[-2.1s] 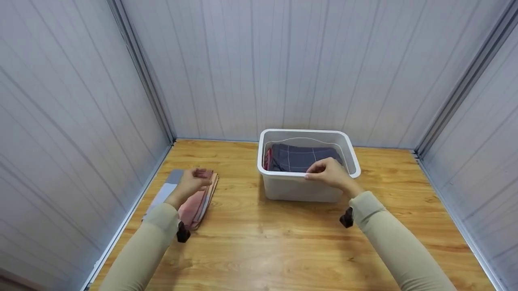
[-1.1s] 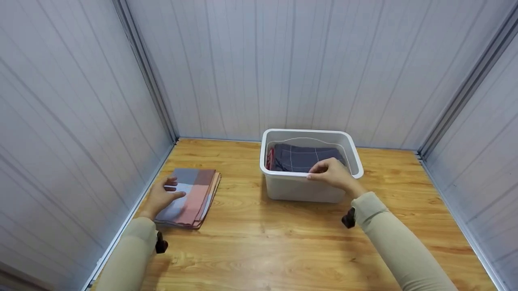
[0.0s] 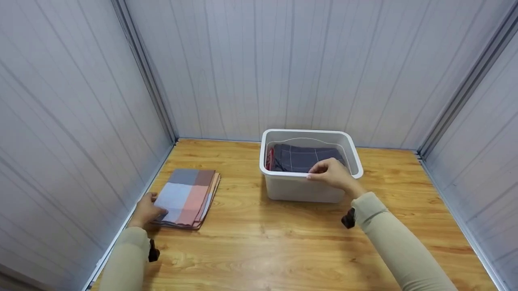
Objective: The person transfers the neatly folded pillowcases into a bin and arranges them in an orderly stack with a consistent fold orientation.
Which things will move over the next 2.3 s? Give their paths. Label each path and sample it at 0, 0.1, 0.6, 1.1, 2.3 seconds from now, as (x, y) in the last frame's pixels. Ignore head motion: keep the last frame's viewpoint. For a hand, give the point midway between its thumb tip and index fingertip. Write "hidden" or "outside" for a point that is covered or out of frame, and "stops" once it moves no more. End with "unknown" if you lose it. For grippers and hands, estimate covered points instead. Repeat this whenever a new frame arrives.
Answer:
blue and pink checked pillowcase: (185, 198) (185, 198) (185, 198) (187, 197) (186, 184)
left hand: (158, 201) (158, 202) (161, 205) (162, 200) (167, 171)

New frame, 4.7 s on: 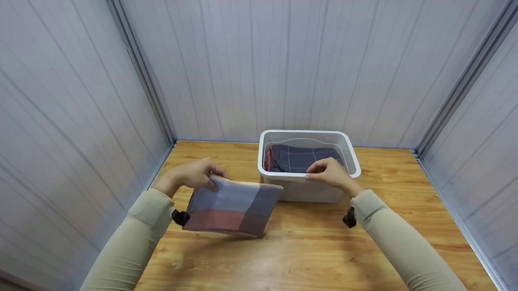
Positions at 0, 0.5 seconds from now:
blue and pink checked pillowcase: (231, 207) (247, 207)
left hand: (221, 186) (233, 186)

